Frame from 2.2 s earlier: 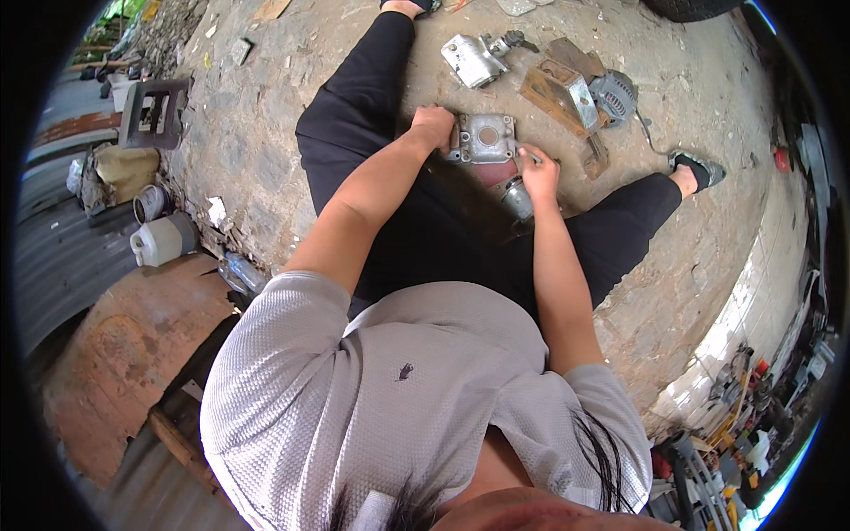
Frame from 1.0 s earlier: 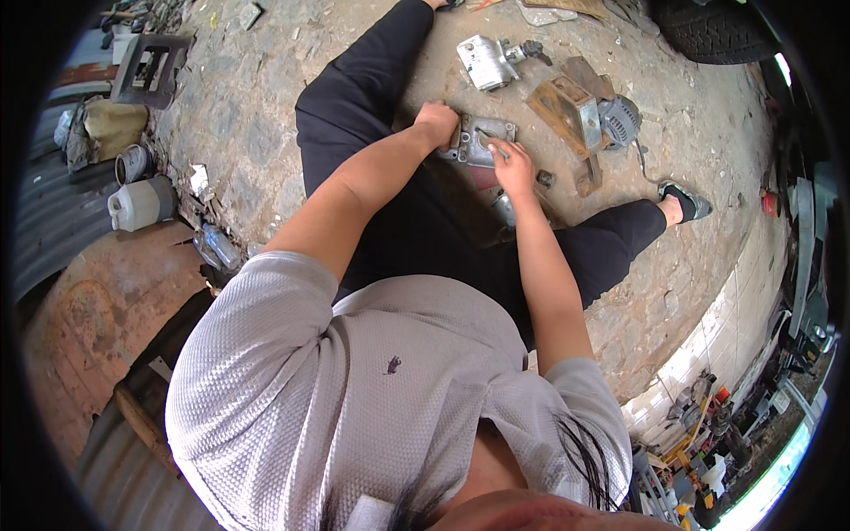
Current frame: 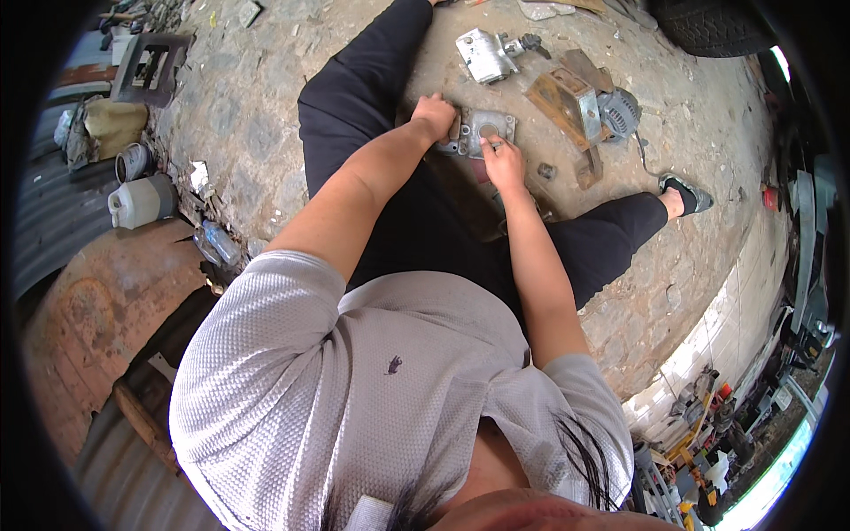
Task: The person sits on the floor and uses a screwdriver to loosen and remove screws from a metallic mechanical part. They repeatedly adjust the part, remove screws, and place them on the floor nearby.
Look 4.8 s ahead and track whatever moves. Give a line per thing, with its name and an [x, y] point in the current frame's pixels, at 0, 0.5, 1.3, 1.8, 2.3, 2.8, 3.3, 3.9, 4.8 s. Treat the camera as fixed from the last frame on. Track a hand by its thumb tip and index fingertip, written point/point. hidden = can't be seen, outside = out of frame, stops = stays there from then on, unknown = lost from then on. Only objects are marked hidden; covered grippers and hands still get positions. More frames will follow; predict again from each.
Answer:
right hand: [482, 140]/[490, 140] [479, 138]/[483, 136] [477, 126]/[482, 127] [495, 126]/[498, 128] [472, 137]/[476, 135] [478, 135]/[481, 131] [486, 135]/[491, 133] [479, 138]/[483, 136] [492, 137]/[494, 136]

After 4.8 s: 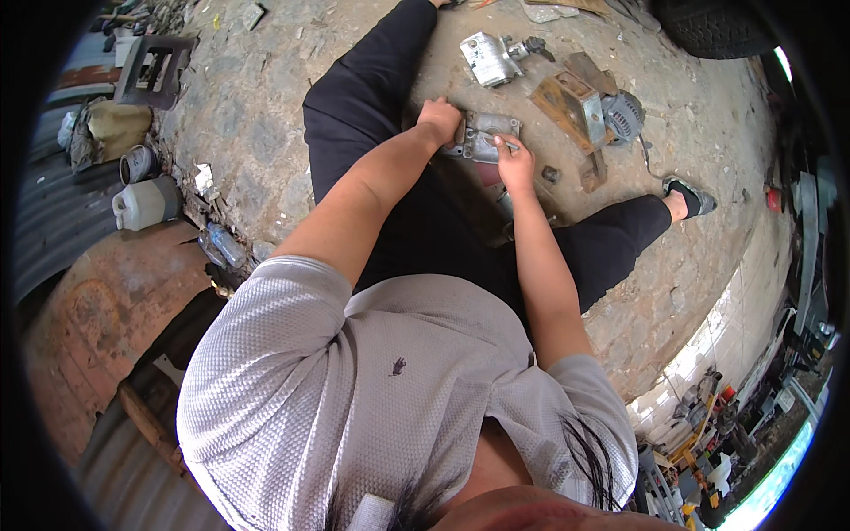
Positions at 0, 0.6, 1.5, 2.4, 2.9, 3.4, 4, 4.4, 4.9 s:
grey metal mounting bracket with round hole: [482, 137] [481, 134] [484, 138] [479, 138] [472, 137] [474, 136] [510, 150] [512, 150] [498, 149]
slim silver screwdriver-like tool: [501, 142] [484, 141] [501, 133] [497, 131] [486, 112] [486, 127] [550, 152] [548, 155] [536, 163]
left hand: [446, 144]/[451, 125] [446, 144]/[451, 125] [448, 144]/[454, 125] [445, 146]/[450, 126] [445, 145]/[448, 128] [448, 144]/[448, 124] [485, 153]/[499, 128] [484, 130]/[506, 129] [482, 129]/[515, 112]
right hand: [497, 140]/[499, 139] [482, 140]/[485, 139] [498, 126]/[496, 126] [491, 128]/[495, 126] [476, 110]/[485, 109] [485, 125]/[490, 124] [553, 149]/[552, 150] [548, 152]/[546, 151] [535, 157]/[537, 157]

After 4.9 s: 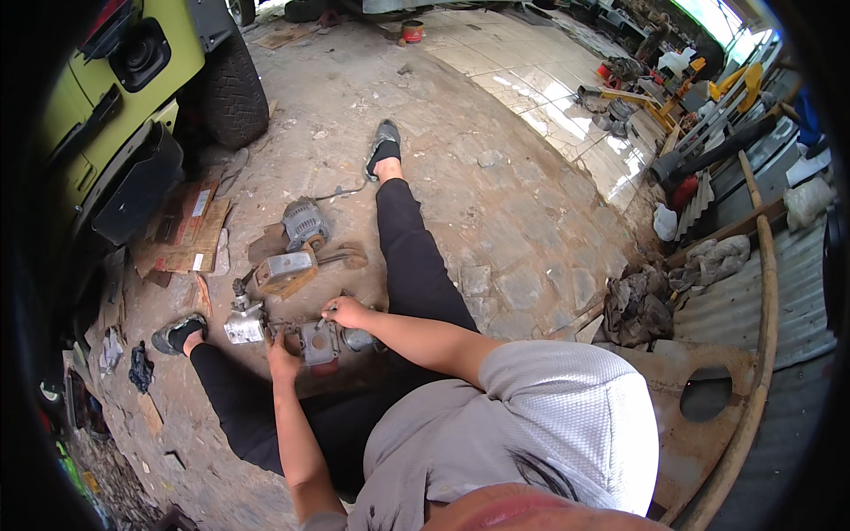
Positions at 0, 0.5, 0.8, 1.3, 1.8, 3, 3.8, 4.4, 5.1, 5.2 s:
grey metal mounting bracket with round hole: [311, 344] [310, 357] [302, 351] [302, 356] stops
slim silver screwdriver-like tool: [328, 313] [317, 309] [322, 309] [306, 320] [305, 317] [308, 321] [299, 324] [311, 321] stops
left hand: [294, 353]/[282, 324] [292, 362]/[276, 353] [293, 359]/[274, 346] [295, 377]/[271, 353] [285, 374]/[264, 350] [289, 372]/[272, 345] stops
right hand: [322, 314]/[325, 311] [311, 311]/[316, 310] [314, 309]/[318, 309] [302, 319]/[305, 320] [301, 321]/[299, 323] [300, 320]/[304, 318] [294, 326]/[295, 324] [307, 322]/[310, 319] [311, 321]/[318, 319] [314, 322]/[323, 322]

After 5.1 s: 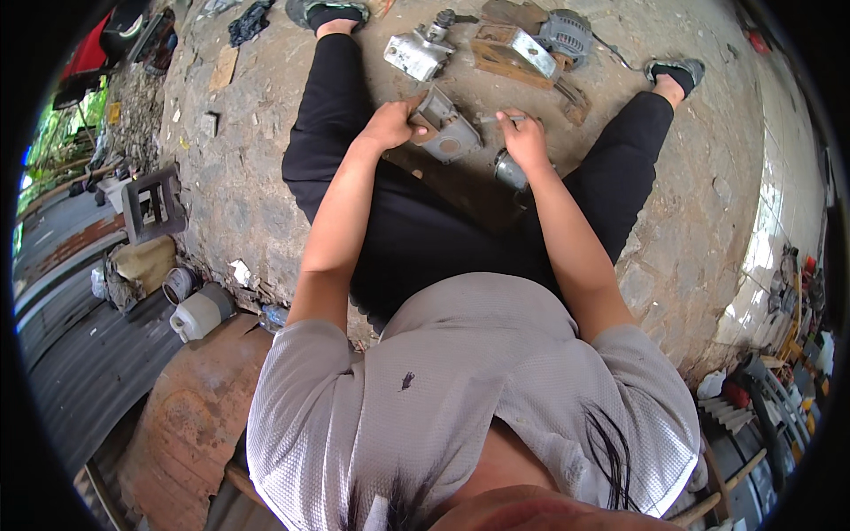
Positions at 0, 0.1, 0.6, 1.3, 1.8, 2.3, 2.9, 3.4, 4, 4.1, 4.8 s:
slim silver screwdriver-like tool: [501, 118] [496, 119] [480, 138] [484, 136] [481, 146] [479, 144] [489, 135] [501, 123] [477, 155] [484, 141] [487, 139]
left hand: [424, 130]/[429, 91] [426, 130]/[430, 92] [411, 119]/[402, 96] [408, 117]/[395, 100] [409, 118]/[399, 104] [411, 116]/[397, 105] stops
right hand: [496, 115]/[501, 119] [497, 119]/[501, 125] [480, 136]/[482, 133] [477, 142]/[477, 137] [481, 146]/[483, 141] [478, 145]/[478, 140] [484, 137]/[485, 131] [495, 124]/[496, 119] [477, 153]/[476, 148] [483, 138]/[483, 133] [487, 135]/[488, 132]

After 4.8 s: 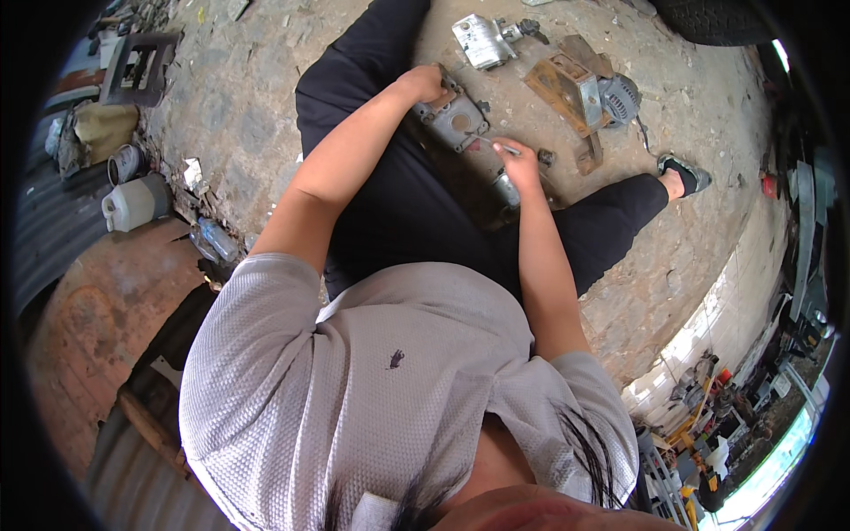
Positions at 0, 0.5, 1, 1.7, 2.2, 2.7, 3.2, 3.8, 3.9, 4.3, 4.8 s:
slim silver screwdriver-like tool: [498, 146] [521, 136] [511, 136] [513, 138] [514, 137] [516, 138] [510, 137] [505, 136] [489, 143] [519, 137] [530, 136]
right hand: [501, 143]/[502, 140] [511, 134]/[512, 130] [506, 136]/[506, 134] [509, 136]/[507, 133] [508, 135]/[509, 132] [508, 136]/[509, 133] [506, 135]/[509, 132] [501, 137]/[503, 133] [486, 143]/[487, 138] [514, 135]/[514, 132] [523, 133]/[520, 128]

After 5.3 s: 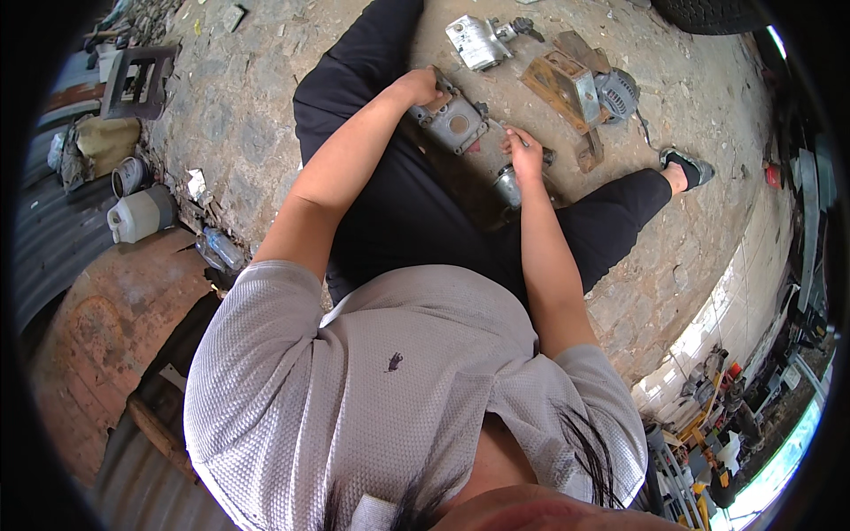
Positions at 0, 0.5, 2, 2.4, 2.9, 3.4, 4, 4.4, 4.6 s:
slim silver screwdriver-like tool: [511, 133] [491, 133] [475, 129] [458, 137] [459, 128] [493, 117] [504, 121] [498, 128] [502, 136]
right hand: [507, 130]/[503, 127] [493, 145]/[493, 138] [488, 140]/[486, 129] [472, 147]/[465, 135] [474, 145]/[462, 131] [492, 139]/[485, 122] [496, 137]/[490, 122] [503, 140]/[497, 126] [500, 142]/[503, 128]

